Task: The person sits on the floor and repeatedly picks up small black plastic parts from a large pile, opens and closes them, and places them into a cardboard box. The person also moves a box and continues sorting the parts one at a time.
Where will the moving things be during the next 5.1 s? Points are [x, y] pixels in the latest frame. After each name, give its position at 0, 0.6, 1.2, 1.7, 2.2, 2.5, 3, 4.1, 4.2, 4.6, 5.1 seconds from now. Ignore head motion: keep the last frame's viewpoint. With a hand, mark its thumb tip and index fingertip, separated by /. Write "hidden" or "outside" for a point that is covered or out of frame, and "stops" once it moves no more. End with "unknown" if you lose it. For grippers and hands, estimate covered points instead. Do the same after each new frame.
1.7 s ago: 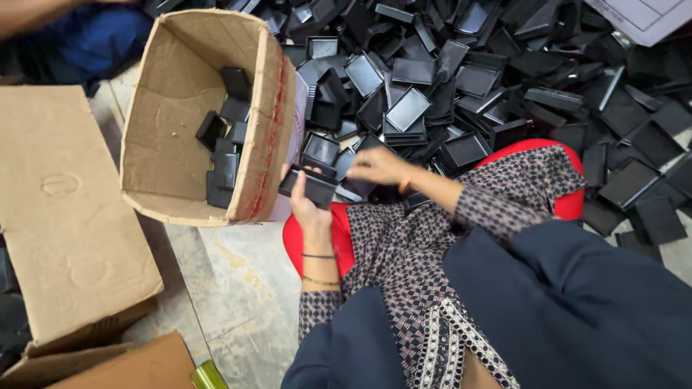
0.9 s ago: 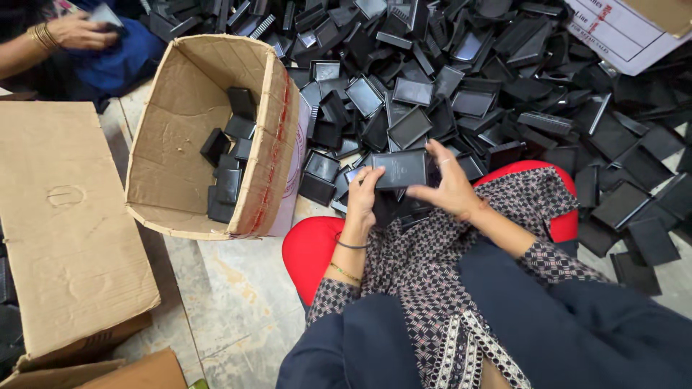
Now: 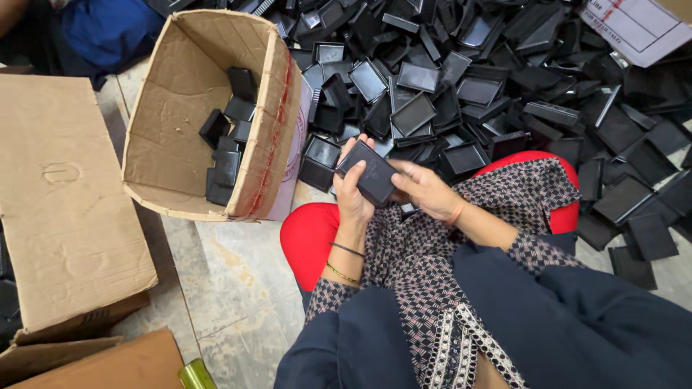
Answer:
black plastic case half: [367, 174] [358, 175] [212, 176] stops
black plastic case half: [368, 171] [360, 174] [212, 176] stops
black plastic case half: hidden hidden [381, 188] [339, 212] [398, 193] [377, 188] [374, 178] [226, 164] stops
black plastic case half: hidden hidden hidden [391, 166] [407, 163] [386, 180] [374, 175] [226, 164] stops
black plastic case half: hidden hidden hidden hidden hidden hidden hidden [411, 145] [391, 178] [349, 179] [360, 190]
black plastic case half: hidden hidden hidden hidden hidden hidden hidden hidden hidden [454, 165] [454, 135]
left hand: [365, 166]/[356, 142] [337, 161]/[319, 140] [354, 168]/[365, 167] [333, 185]/[329, 177] [362, 152]/[378, 147] [337, 161]/[367, 147] [371, 168]/[362, 146] [314, 150]/[292, 148] [347, 165]/[348, 169] [319, 165]/[340, 158] [322, 165]/[357, 159]
right hand: [395, 179]/[384, 169] [388, 199]/[388, 179] [396, 209]/[392, 198] [398, 181]/[394, 172] [397, 183]/[407, 143] [386, 193]/[384, 160] [393, 182]/[384, 169] [399, 163]/[404, 159] [393, 184]/[396, 178] [468, 171]/[439, 155] [451, 158]/[446, 119]

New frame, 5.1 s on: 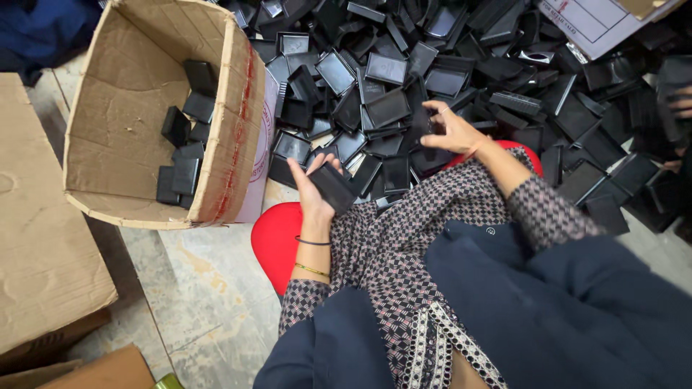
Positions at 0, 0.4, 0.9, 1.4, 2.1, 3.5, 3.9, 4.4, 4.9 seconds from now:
black plastic case half: [332, 187] [352, 183] [361, 197] [170, 177] stops
black plastic case half: [424, 128] [358, 174] [363, 195] [170, 177] stops
black plastic case half: hidden hidden hidden [430, 146] [331, 212] [243, 158] [191, 159] stops
black plastic case half: hidden hidden hidden hidden [385, 157] [243, 158] [191, 159] stops
black plastic case half: hidden hidden hidden hidden hidden [385, 157] [387, 160] [343, 188] [376, 188]
black plastic case half: hidden hidden hidden hidden hidden hidden hidden [445, 107] [384, 160]
left hand: [292, 161]/[328, 154] [314, 152]/[343, 145] [342, 169]/[337, 169] [257, 132]/[228, 134] [320, 173]/[329, 175] [232, 145]/[222, 166] [332, 160]/[320, 160] [325, 162]/[328, 156] [354, 156]/[367, 158]
right hand: [421, 150]/[415, 110] [360, 180]/[356, 157] [369, 209]/[369, 187] [418, 169]/[427, 161] [396, 165]/[392, 154] [382, 172]/[378, 152] [394, 179]/[398, 168] [426, 119]/[428, 113] [391, 158]/[393, 136]

